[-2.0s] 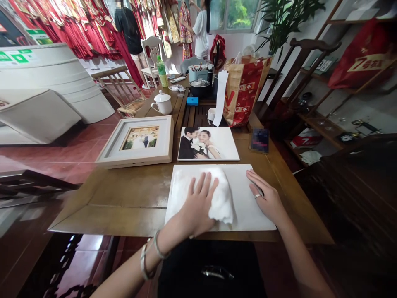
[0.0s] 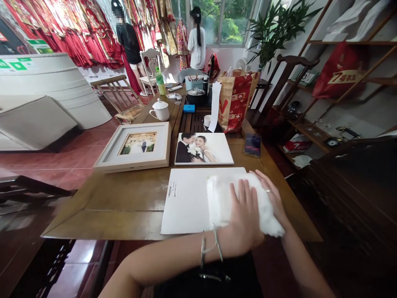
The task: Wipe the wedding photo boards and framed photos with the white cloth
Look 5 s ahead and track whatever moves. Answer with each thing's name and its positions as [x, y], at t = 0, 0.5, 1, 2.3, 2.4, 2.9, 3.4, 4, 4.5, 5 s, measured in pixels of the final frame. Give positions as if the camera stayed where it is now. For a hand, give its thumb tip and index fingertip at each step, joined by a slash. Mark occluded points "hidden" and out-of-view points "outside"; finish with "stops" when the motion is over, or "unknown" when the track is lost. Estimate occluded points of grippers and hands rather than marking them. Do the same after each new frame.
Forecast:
white cloth: [241, 204] hidden hidden [116, 211] stops
large dark wedding photo board with white back: [203, 202] [217, 202] [213, 200] [210, 197] [208, 196] [302, 170] [280, 195] [264, 214] [233, 196] [212, 152]
white wedding couple photo board: [203, 148] [203, 148] [203, 148] [203, 148] [203, 148] [203, 148] [204, 149] [206, 145] [204, 110] [200, 102]
right hand: [260, 179]/[254, 170] [257, 180]/[252, 173] [254, 182]/[252, 173] [236, 235]/[239, 196] [233, 237]/[235, 200] [288, 200]/[297, 200] unknown

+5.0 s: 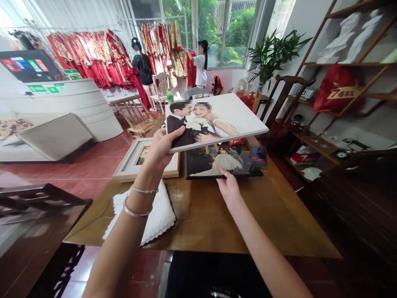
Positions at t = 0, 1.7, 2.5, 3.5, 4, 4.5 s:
large dark wedding photo board with white back: [222, 162] [219, 173] stops
white wedding couple photo board: [212, 119] [216, 156] stops
framed photo of couple under golden arch: [143, 157] [143, 157] [143, 157] [153, 147] [157, 143] [228, 215]
right hand: [220, 169]/[225, 167] [247, 163]/[244, 164] [234, 173]/[239, 166] [224, 194]/[221, 185] [232, 183]/[226, 173] [264, 214]/[268, 198]

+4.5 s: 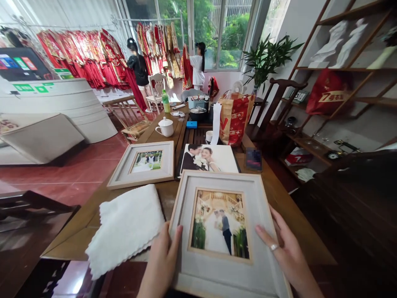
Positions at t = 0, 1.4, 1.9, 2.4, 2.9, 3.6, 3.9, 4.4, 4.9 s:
white cloth: [127, 226] [127, 226] [151, 223] [171, 220] [189, 218] [189, 214] [190, 211] [196, 217] [195, 251]
left hand: [180, 226]/[180, 229] [125, 221]/[108, 225] unknown
right hand: [258, 219]/[263, 202] [249, 209]/[247, 194] [249, 208]/[245, 195] stops

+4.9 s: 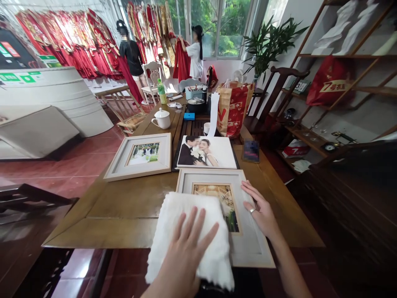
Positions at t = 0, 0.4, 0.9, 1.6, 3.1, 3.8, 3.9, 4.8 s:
white cloth: [192, 238] [193, 203] [202, 245] [211, 193] [214, 220] [184, 195] [184, 193] [181, 199]
left hand: [186, 263]/[217, 221] [194, 222]/[213, 190] [204, 266]/[229, 230] [216, 212]/[228, 185] [230, 233]/[235, 206] [191, 212]/[202, 183] [192, 208]/[203, 181] [186, 218]/[201, 188]
right hand: [244, 200]/[239, 186] [243, 201]/[239, 187] [243, 200]/[240, 186] [243, 200]/[240, 186] [244, 201]/[241, 184] [244, 202]/[232, 189] [243, 202]/[232, 188] [242, 197]/[231, 185]

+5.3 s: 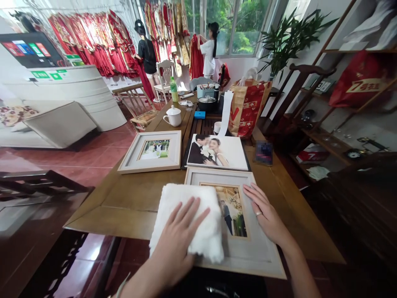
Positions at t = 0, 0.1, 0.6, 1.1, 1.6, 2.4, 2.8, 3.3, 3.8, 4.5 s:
white cloth: [187, 222] [189, 196] [183, 251] [192, 180] [186, 251] [189, 251] [200, 190] [200, 261] [219, 183] [225, 172]
left hand: [186, 249]/[210, 209] [192, 216]/[207, 187] [173, 289]/[211, 237] [195, 197]/[208, 175] [176, 288]/[210, 236] [182, 284]/[217, 239] [205, 207]/[220, 181] outside/[234, 255] [223, 202]/[238, 180] [220, 182]/[245, 174]
right hand: [252, 202]/[241, 188] [252, 202]/[241, 189] [252, 200]/[241, 187] [252, 201]/[241, 188] [252, 200]/[241, 188] [252, 199]/[241, 187] [252, 200]/[241, 188] [252, 199]/[241, 187] [250, 198]/[241, 188] [252, 201]/[247, 193]

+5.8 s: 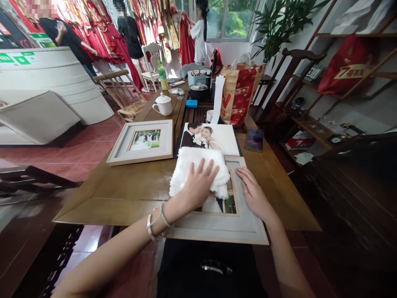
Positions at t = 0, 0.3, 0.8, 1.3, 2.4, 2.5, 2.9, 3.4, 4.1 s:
white cloth: [200, 173] [197, 244] [192, 170] [181, 224] [185, 201] [187, 179] [186, 207] [193, 172] [204, 211]
left hand: [204, 191]/[219, 170] [206, 272]/[225, 229] [196, 187]/[207, 164] [171, 253]/[198, 209] [185, 225]/[201, 188] [189, 196]/[200, 169] [183, 232]/[205, 195] [202, 188]/[207, 162] [212, 235]/[221, 195]

